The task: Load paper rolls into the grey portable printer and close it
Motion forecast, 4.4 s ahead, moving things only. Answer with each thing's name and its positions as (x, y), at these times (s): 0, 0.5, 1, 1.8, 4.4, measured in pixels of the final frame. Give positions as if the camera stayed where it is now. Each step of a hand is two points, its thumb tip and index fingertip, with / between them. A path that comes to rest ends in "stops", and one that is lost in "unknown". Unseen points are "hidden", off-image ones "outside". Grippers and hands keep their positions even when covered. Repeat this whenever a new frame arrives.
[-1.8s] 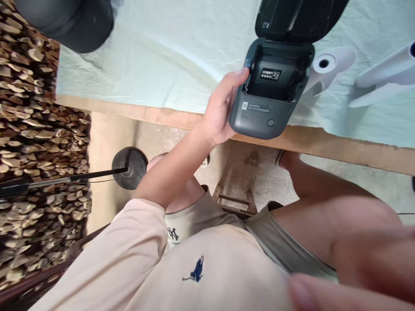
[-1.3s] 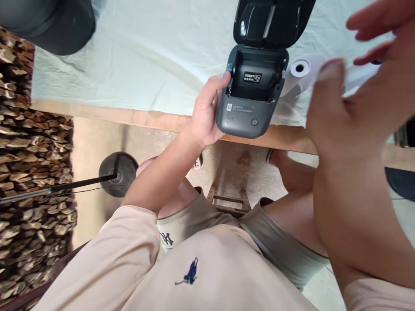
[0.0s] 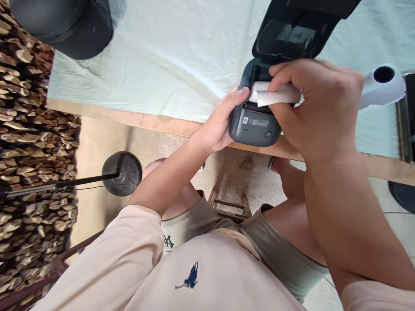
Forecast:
grey portable printer: (258, 108) (262, 103) (262, 99) (255, 99) (259, 98)
white paper roll with small core: (274, 93) (264, 99) (256, 122) (248, 116) (309, 83)
white paper roll with wide core: (379, 86) (379, 86) (379, 86) (379, 86) (386, 50)
left hand: (250, 85)/(264, 89) (250, 104)/(260, 87) (247, 92)/(260, 96) (233, 82)/(254, 82) (239, 76)/(260, 92)
right hand: (274, 98)/(270, 92) (295, 86)/(290, 75) unknown

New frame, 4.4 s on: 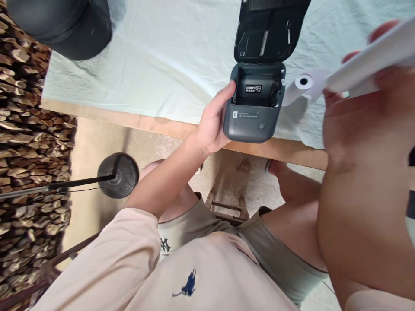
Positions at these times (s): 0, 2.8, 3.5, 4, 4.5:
grey portable printer: (255, 102) (262, 111) stops
white paper roll with wide core: (375, 59) (267, 101) (317, 98) (342, 97) (352, 100)
left hand: (236, 80)/(256, 96) (237, 81)/(256, 84) (249, 86)/(267, 94) (248, 83)/(270, 88) (243, 87)/(262, 84)

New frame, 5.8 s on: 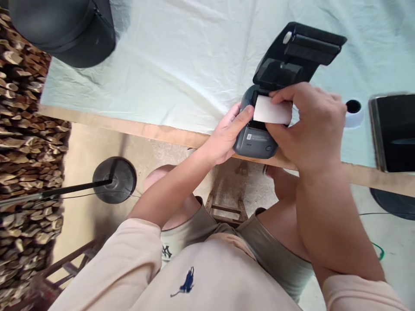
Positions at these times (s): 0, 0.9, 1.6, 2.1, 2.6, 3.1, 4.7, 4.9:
grey portable printer: (261, 123) (267, 119) (263, 118) (272, 123) (268, 127) (267, 126) (265, 120) (265, 121)
white paper roll with small core: (272, 109) (263, 137) (259, 135) (272, 115) (273, 122) (283, 115) (300, 101) (300, 101)
white paper roll with wide core: (351, 113) (351, 113) (351, 113) hidden hidden hidden hidden (308, 98)
left hand: (252, 102)/(262, 105) (261, 134)/(255, 107) (235, 97)/(261, 105) (247, 95)/(268, 100) (262, 112)/(268, 107) (260, 111)/(266, 110) (251, 101)/(271, 107) (251, 106)/(267, 110)
right hand: (273, 115)/(272, 105) (343, 88)/(337, 66) (285, 116)/(294, 81) (335, 82)/(341, 72) (278, 125)/(273, 103) (292, 128)/(286, 95) unknown

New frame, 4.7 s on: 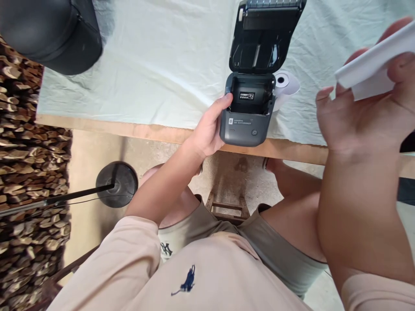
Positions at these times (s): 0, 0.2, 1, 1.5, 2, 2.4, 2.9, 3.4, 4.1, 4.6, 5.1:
grey portable printer: (248, 110) (249, 111) (252, 115) (246, 111) (248, 112) (251, 113) (256, 120) (248, 109) (246, 106) (242, 107) (244, 112)
white paper roll with small core: (282, 86) (282, 86) (282, 86) (282, 86) (282, 86) (282, 86) (282, 86) (282, 86) (282, 86) (315, 58) (265, 79)
white paper roll with wide core: hidden (286, 82) (255, 119) (239, 134) (241, 134) (249, 116) (260, 118) (370, 64) hidden hidden hidden
left hand: (232, 91)/(253, 95) (233, 96)/(249, 99) (249, 123)/(250, 96) (227, 95)/(245, 100) (217, 83)/(245, 94) (223, 82)/(250, 90) (250, 102)/(258, 102) (230, 87)/(256, 97) (223, 86)/(252, 93) (220, 90)/(243, 96) (231, 94)/(247, 97)

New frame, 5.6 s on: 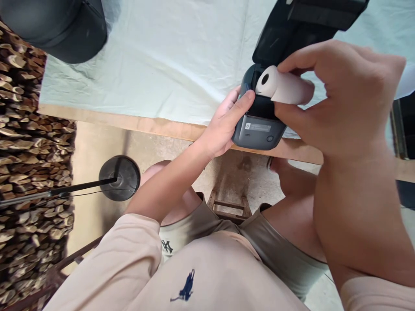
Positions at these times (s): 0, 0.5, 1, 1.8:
grey portable printer: (261, 109) (263, 107) (272, 109) (283, 113)
white paper roll with small core: (283, 86) (264, 103) (268, 132) (276, 134)
left hand: (251, 87)/(264, 86) (259, 102)/(261, 91) (261, 116)/(250, 79) (262, 107)/(259, 94)
right hand: (284, 101)/(275, 79) (266, 128)/(268, 124) (357, 76)/(334, 44) (295, 112)/(303, 73)

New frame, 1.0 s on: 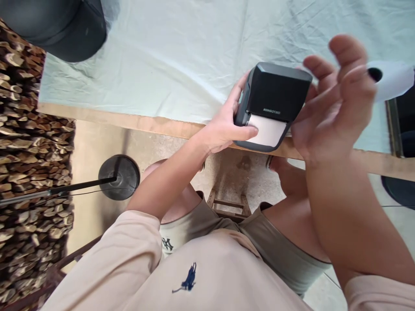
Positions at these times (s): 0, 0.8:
grey portable printer: (270, 108) (280, 111)
left hand: (259, 115)/(248, 78) (260, 106)/(257, 93)
right hand: (351, 75)/(329, 44) (292, 110)/(300, 72)

